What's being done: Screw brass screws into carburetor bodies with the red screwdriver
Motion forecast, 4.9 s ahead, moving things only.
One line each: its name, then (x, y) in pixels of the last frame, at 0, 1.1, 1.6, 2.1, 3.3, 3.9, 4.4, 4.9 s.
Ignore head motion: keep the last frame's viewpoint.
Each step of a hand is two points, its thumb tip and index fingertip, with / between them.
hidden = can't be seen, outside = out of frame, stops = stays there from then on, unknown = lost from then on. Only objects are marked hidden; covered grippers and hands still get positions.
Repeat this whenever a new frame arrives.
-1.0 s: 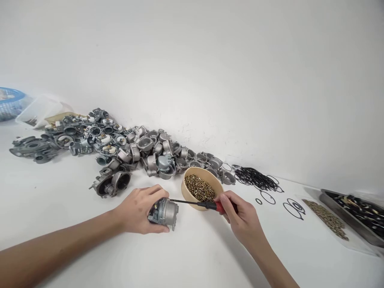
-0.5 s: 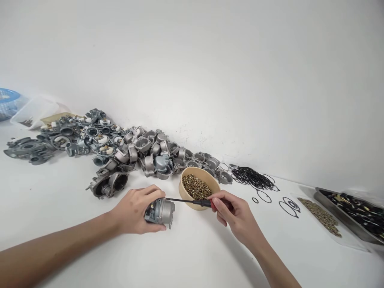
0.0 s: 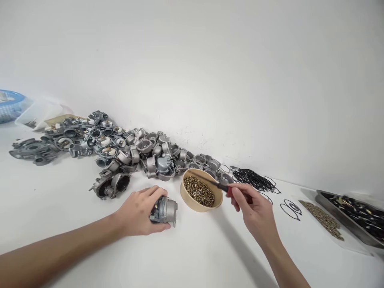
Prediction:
red-handled screwdriver: (222, 187) (214, 187) stops
assembled gray carburetor: (163, 211) (208, 210) (262, 213) (294, 215) (317, 225) hidden hidden hidden
left hand: (166, 225)/(166, 201) (176, 229)/(179, 195) (163, 226)/(168, 228) (163, 226)/(168, 228) (110, 143)/(109, 138) (112, 144)/(111, 138) (110, 143)/(108, 137) (109, 146)/(106, 139)
right hand: (231, 187)/(227, 189) (207, 217)/(217, 185) unknown

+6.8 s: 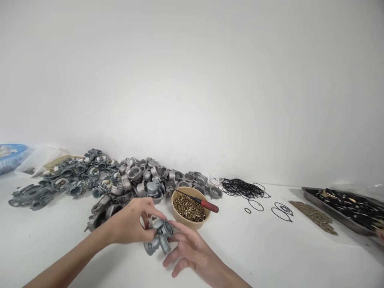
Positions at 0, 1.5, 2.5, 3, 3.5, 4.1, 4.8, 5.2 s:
carburetor body with white float: (158, 237) (171, 236) (168, 237) (165, 236) (163, 233) (167, 234) (165, 244) (168, 242)
silver carburetor bowl cover: (115, 210) (115, 210) (116, 216) (132, 210) (163, 247) (173, 244) (171, 242) (174, 234)
left hand: (155, 232)/(168, 222) (167, 235)/(169, 229) (106, 228)/(128, 210) (131, 207)/(141, 205) (166, 254)/(172, 260) (166, 257)/(180, 272) (169, 263)/(176, 236) (172, 261)/(171, 212)
right hand: (178, 244)/(166, 222) (166, 254)/(167, 223) (167, 259)/(167, 222) (173, 245)/(172, 215) (179, 260)/(172, 224) (173, 264)/(172, 226) (175, 261)/(171, 226) (182, 247)/(168, 229)

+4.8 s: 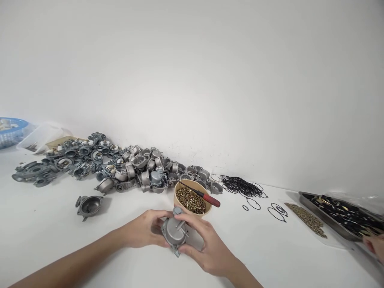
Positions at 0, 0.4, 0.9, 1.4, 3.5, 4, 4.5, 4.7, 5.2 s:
carburetor body with white float: (170, 232) (173, 230) (172, 223) (168, 216) (172, 228) stops
silver carburetor bowl cover: (176, 230) (179, 224) (178, 219) (174, 213) (174, 223) stops
brass screw: hidden hidden hidden hidden (192, 213) (188, 214) (186, 216) (186, 216) (183, 219)
brass screw: hidden hidden hidden hidden hidden hidden (180, 287) (182, 280) (167, 218)
left hand: (174, 250)/(180, 225) (176, 247)/(175, 203) (174, 242)/(175, 208) (170, 236)/(171, 199) unknown
right hand: (179, 248)/(176, 216) (187, 237)/(174, 218) (187, 196)/(184, 192) (175, 193)/(179, 192) (195, 215)/(193, 216) (192, 216)/(187, 215) (189, 217)/(184, 216) (190, 217)/(184, 217) (189, 220)/(182, 221)

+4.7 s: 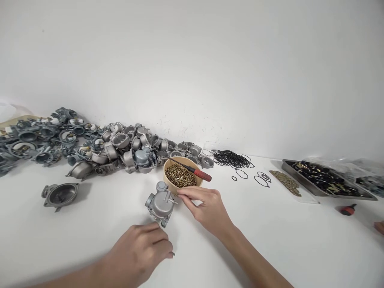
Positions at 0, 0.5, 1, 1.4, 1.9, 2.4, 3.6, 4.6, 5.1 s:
red-handled screwdriver: (194, 171) (194, 171) (194, 171) (194, 171) (194, 171) (193, 169) (193, 177) hidden (188, 181)
brass screw: (178, 193) (175, 196) (173, 199) (173, 199) (174, 201) hidden hidden hidden hidden
brass screw: (173, 254) (154, 199) (152, 208) (152, 209) (153, 210) hidden hidden hidden hidden
left hand: (172, 245)/(168, 257) (155, 201)/(159, 200) (151, 205)/(152, 209) (151, 206)/(154, 210) (152, 207)/(154, 212) (157, 221)/(158, 190) (164, 221)/(166, 194) (161, 220)/(165, 194) (160, 219)/(165, 195)
right hand: (182, 194)/(175, 194) (181, 197)/(173, 198) (178, 199)/(171, 200) (179, 198)/(172, 201) (179, 200)/(173, 204) (197, 181)/(192, 177) (208, 180)/(202, 189) (186, 190)/(175, 172) (193, 183)/(178, 170)

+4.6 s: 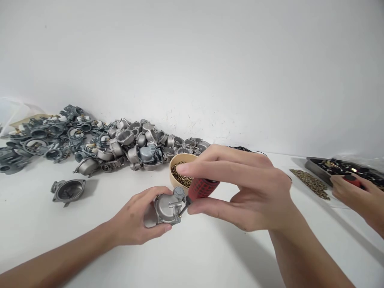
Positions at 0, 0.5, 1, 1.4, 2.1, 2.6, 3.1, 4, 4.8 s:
red-handled screwdriver: (194, 194) (193, 195) (193, 193) (193, 195) (192, 193) (196, 196) (191, 191) (210, 182) (195, 189)
left hand: (167, 222)/(171, 194) (166, 222)/(171, 195) (167, 222)/(171, 195) (166, 222)/(171, 195) (167, 223)/(172, 195) (167, 224)/(171, 195) (167, 223)/(171, 194) (169, 236)/(167, 198) (166, 221)/(169, 203)
right hand: (193, 196)/(179, 174) (201, 188)/(182, 173) (196, 195)/(186, 173) (200, 190)/(183, 178) (197, 194)/(181, 171) (196, 208)/(183, 176) (196, 190)/(177, 171) (209, 186)/(218, 147) (194, 188)/(183, 166)

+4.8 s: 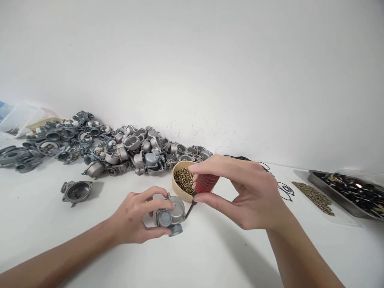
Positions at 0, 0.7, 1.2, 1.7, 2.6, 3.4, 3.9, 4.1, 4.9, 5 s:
red-handled screwdriver: (199, 193) (198, 198) (195, 197) (197, 195) (202, 194) (207, 196) (198, 193) (200, 197) (203, 200) (204, 200)
left hand: (169, 226)/(171, 208) (163, 219)/(175, 207) (161, 216)/(174, 207) (169, 221)/(172, 209) (168, 222)/(174, 189) (171, 223)/(175, 197) stops
right hand: (197, 192)/(189, 172) (197, 199)/(192, 192) (196, 199)/(188, 187) (202, 194)/(186, 171) (198, 204)/(191, 177) (201, 201)/(190, 171) (202, 192)/(187, 161) (196, 207)/(188, 171) (208, 208)/(188, 179) (211, 198)/(188, 179)

